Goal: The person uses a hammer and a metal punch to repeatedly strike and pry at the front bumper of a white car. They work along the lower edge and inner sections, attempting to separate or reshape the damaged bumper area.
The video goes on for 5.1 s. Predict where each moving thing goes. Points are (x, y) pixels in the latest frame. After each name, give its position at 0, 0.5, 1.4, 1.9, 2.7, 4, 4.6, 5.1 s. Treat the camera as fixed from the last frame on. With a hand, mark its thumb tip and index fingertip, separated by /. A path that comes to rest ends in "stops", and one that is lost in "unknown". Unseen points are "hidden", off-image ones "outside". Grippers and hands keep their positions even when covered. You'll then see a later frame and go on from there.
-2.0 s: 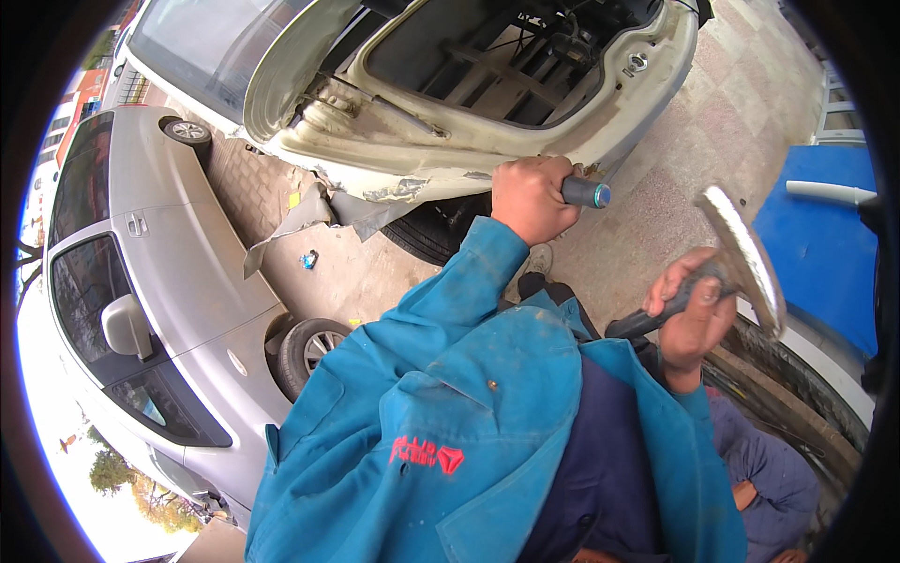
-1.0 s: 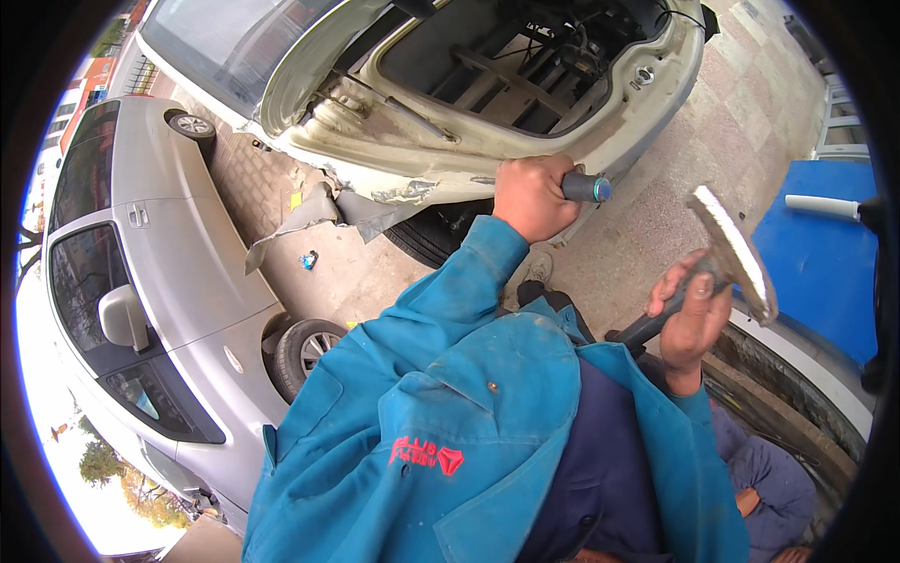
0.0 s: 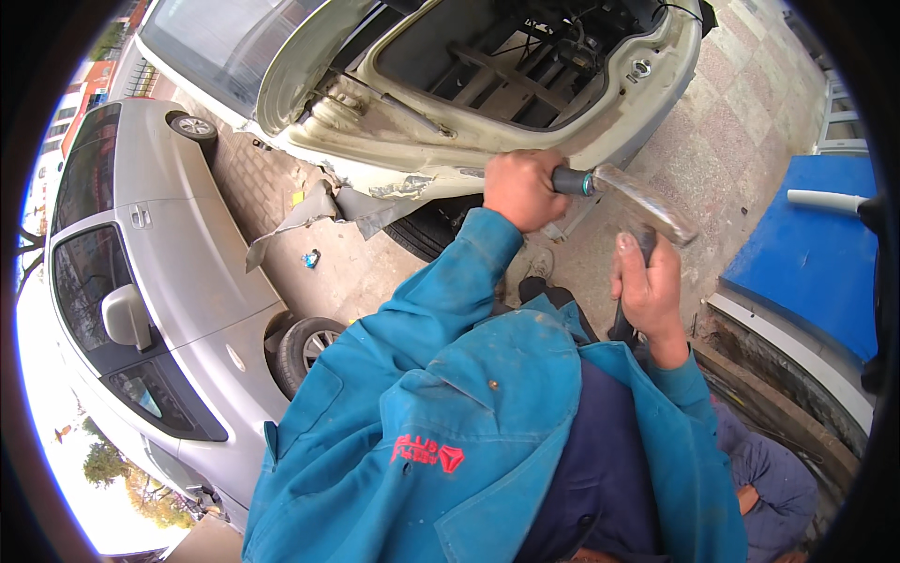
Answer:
metal hammer with dark handle: (637, 260) (653, 263) (638, 233) (658, 242) (676, 224) (661, 111) (603, 71) (584, 41)
screwdriver-like punch with black and teal handle: (526, 177) (540, 182) (515, 161) (546, 174) (538, 136) (523, 113) (501, 105) (489, 108)
left hand: (554, 184)/(553, 176) (576, 188)/(574, 175) (556, 152)/(551, 150) (581, 168)/(567, 171) (568, 124)/(563, 122) (548, 96)/(542, 94) (523, 78)/(515, 80) (509, 78)/(502, 81)
right hand: (638, 236)/(630, 240) (653, 238)/(639, 244) (640, 207)/(629, 215) (661, 212)/(644, 224) (675, 191)/(660, 203) (643, 75)/(630, 86) (570, 44)/(570, 63) (550, 11)/(555, 30)

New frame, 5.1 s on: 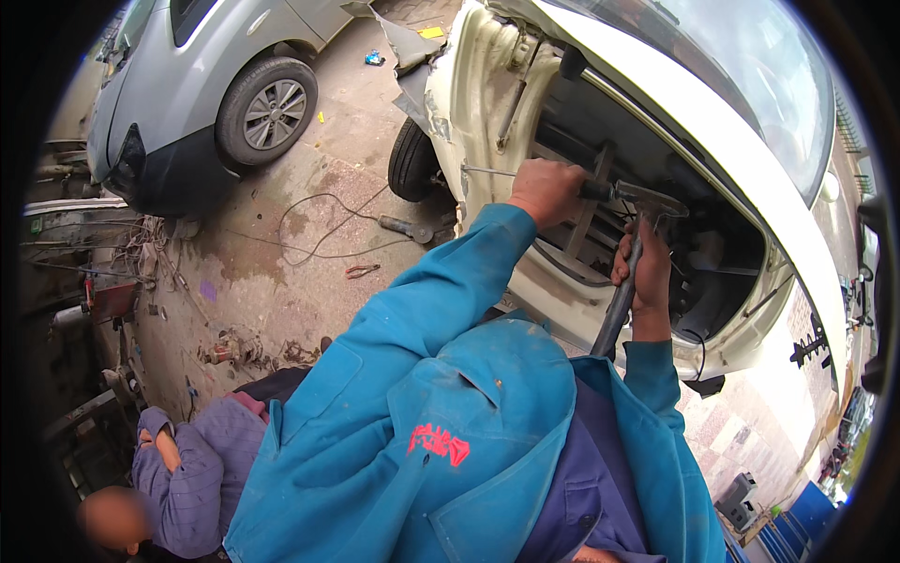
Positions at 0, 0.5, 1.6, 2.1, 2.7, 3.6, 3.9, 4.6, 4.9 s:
metal hammer with dark handle: (630, 258) (625, 261) (634, 277) (627, 270) (628, 282) (650, 306) (617, 299) (621, 296) (607, 287)
screwdriver-like punch with black and teal handle: (540, 180) (477, 179) (527, 179) (522, 199) (532, 191) (529, 190) (524, 183) (523, 183) (484, 199)
left hand: (574, 194)/(570, 188) (517, 184)/(513, 181) (557, 187)/(556, 182) (555, 202)/(541, 205) (560, 207)/(564, 199) (552, 206)/(558, 195) (548, 203)/(557, 190) (542, 195)/(547, 186) (517, 202)/(513, 201)
right hand: (652, 222)/(634, 230) (637, 225)/(620, 234) (639, 258)/(627, 252) (623, 257)/(614, 251) (625, 270)/(616, 265) (656, 283)/(644, 281) (617, 280)/(605, 281) (634, 266)/(617, 268) (603, 266)/(595, 273)

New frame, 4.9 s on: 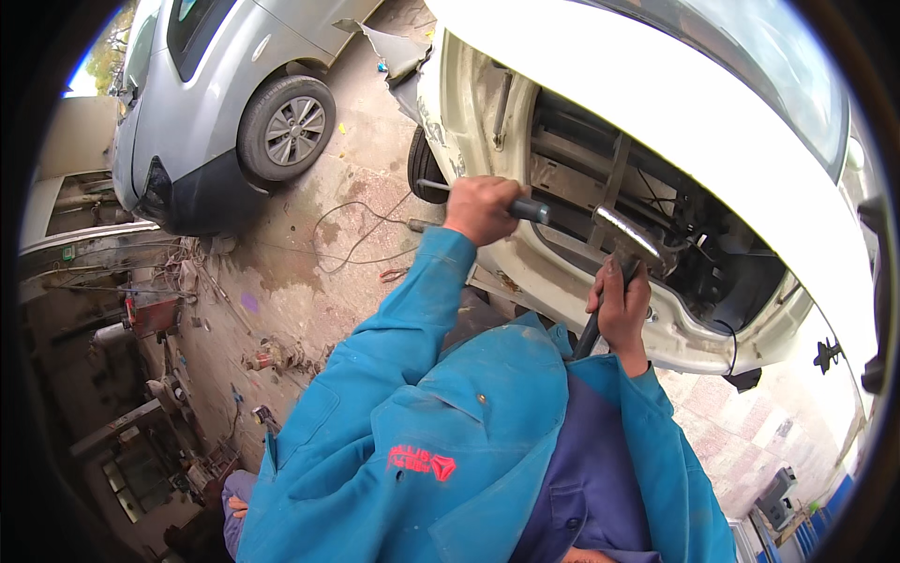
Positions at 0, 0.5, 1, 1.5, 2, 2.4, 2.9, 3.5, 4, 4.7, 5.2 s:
metal hammer with dark handle: (616, 281) (637, 290) (647, 272) (646, 279) (645, 277) (644, 274) (652, 263) (642, 272) (640, 267) (621, 251) (631, 255)
screwdriver-like punch with black and teal handle: (485, 198) (535, 194) (536, 175) (539, 207) (533, 179) (535, 171) (535, 169) (533, 177) (526, 157) stops
left hand: (521, 199)/(515, 198) (565, 205)/(569, 197) (569, 178)/(570, 173) (568, 218)/(577, 208) (565, 184)/(568, 180) (568, 179)/(571, 168) (565, 180)/(568, 170) (560, 191)/(560, 181) (560, 163)/(556, 157) (559, 171)/(554, 161) (560, 162)/(555, 152)
right hand: (609, 259)/(604, 267) (637, 270)/(626, 277) (652, 248)/(640, 250) (648, 256)/(636, 258) (645, 257)/(633, 259) (653, 251)/(639, 252) (661, 226)/(644, 238) (642, 247)/(630, 253) (640, 244)/(629, 248) (629, 223)/(618, 231) (641, 230)/(622, 253)

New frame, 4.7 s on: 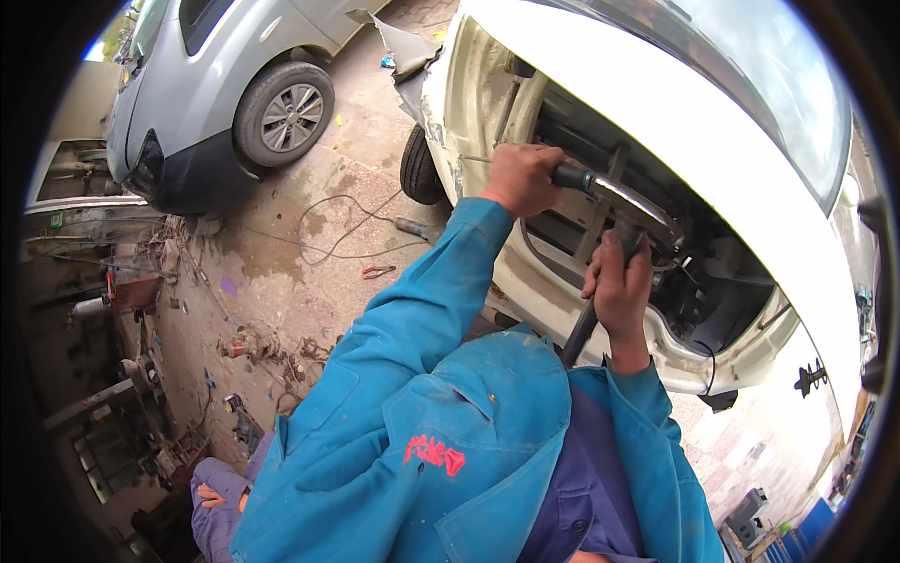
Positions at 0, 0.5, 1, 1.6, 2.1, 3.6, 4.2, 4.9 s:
metal hammer with dark handle: (612, 267) (621, 272) (631, 279) (631, 285) (606, 273) (661, 313) (655, 306) (636, 298)
right hand: (622, 241)/(610, 248) (634, 249)/(613, 269) (639, 259)/(625, 259) (642, 256)/(616, 280) (624, 256)/(613, 258) (694, 285)/(676, 282) (685, 272)/(666, 269) (654, 260)/(642, 259)

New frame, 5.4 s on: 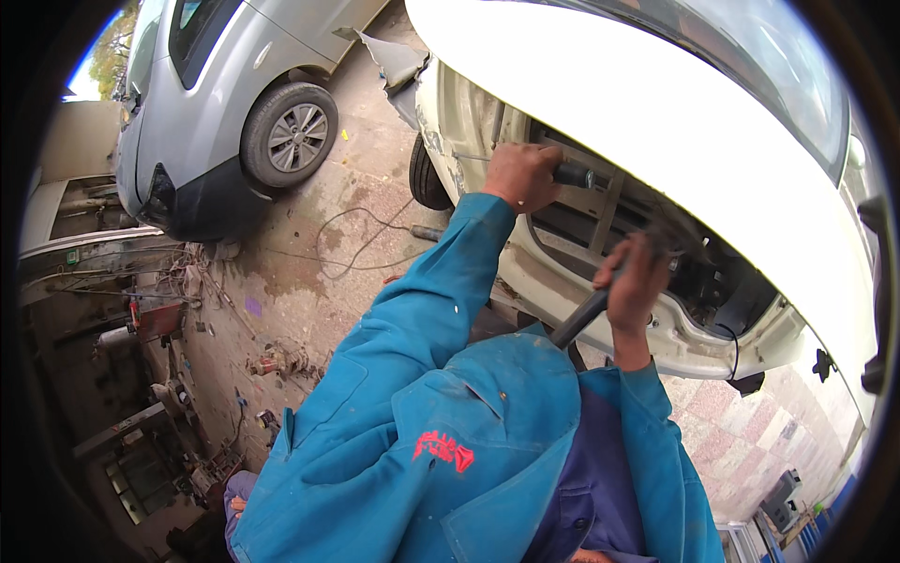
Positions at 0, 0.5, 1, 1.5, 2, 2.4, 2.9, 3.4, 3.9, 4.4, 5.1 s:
metal hammer with dark handle: (619, 277) (606, 254) (596, 266) (584, 284) (547, 253) (501, 180) (541, 269) (525, 216) (548, 261) (575, 294) (633, 337)
screwdriver-like punch with black and teal handle: (523, 167) (519, 168) (481, 170) (485, 296) (439, 341) (436, 394) (440, 389) (478, 412) (493, 424) (496, 413) (426, 272)
left hand: (553, 175)/(551, 167) (550, 179)/(549, 170) (512, 173)/(506, 168) (520, 298)/(511, 299) (460, 332)/(449, 336) (448, 387)/(443, 392) (456, 381)/(449, 384) (492, 400)/(486, 406) (506, 411)/(500, 420) (512, 401)/(506, 405) (453, 269)/(472, 229)
right hand: (638, 239)/(624, 248) (622, 226)/(612, 241) (595, 236)/(591, 248) (564, 273)/(571, 276) (514, 227)/(524, 229) (468, 165)/(479, 168) (511, 249)/(520, 250) (489, 193)/(498, 201) (516, 248)/(526, 251) (544, 283)/(553, 281) (616, 336)/(615, 330)

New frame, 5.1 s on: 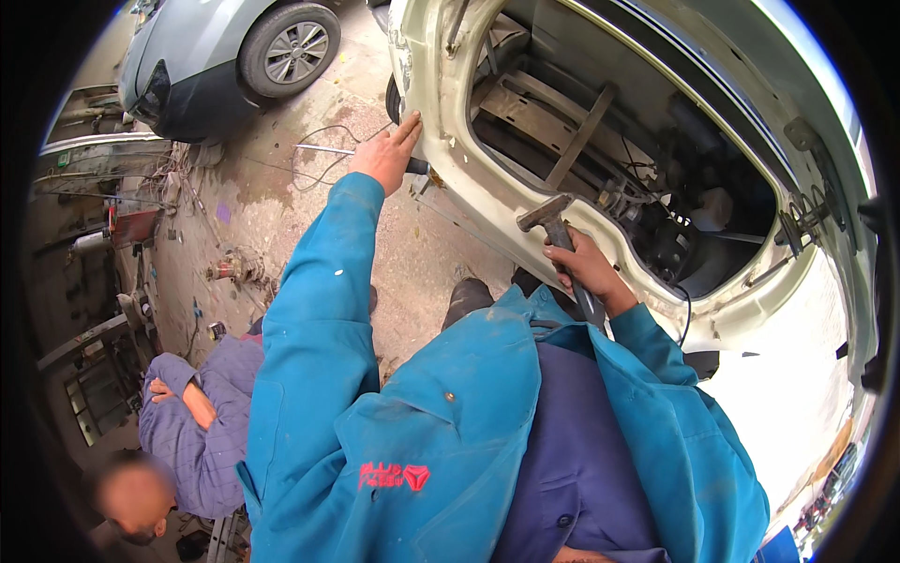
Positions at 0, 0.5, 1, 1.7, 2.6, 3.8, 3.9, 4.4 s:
metal hammer with dark handle: (567, 258) (574, 276) (581, 320) (586, 350) (592, 367) (604, 362) (612, 367) (657, 410)
screwdriver-like punch with black and teal handle: (366, 156) (388, 187) (436, 224) (507, 270) (512, 274) (554, 299) (568, 309) (625, 337)
left hand: (392, 157)/(418, 123) (411, 189)/(436, 150) (456, 230)/(480, 192) (516, 288)/(552, 257) (524, 291)/(565, 266) (566, 314)/(605, 287) (580, 324)/(618, 299) (632, 349)/(662, 322)
right hand: (546, 250)/(549, 247) (557, 265)/(558, 260) (569, 301)/(572, 295) (580, 332)/(585, 324) (586, 351)/(591, 348) (594, 362)/(601, 356) (604, 366)/(610, 359) (651, 399)/(653, 399)

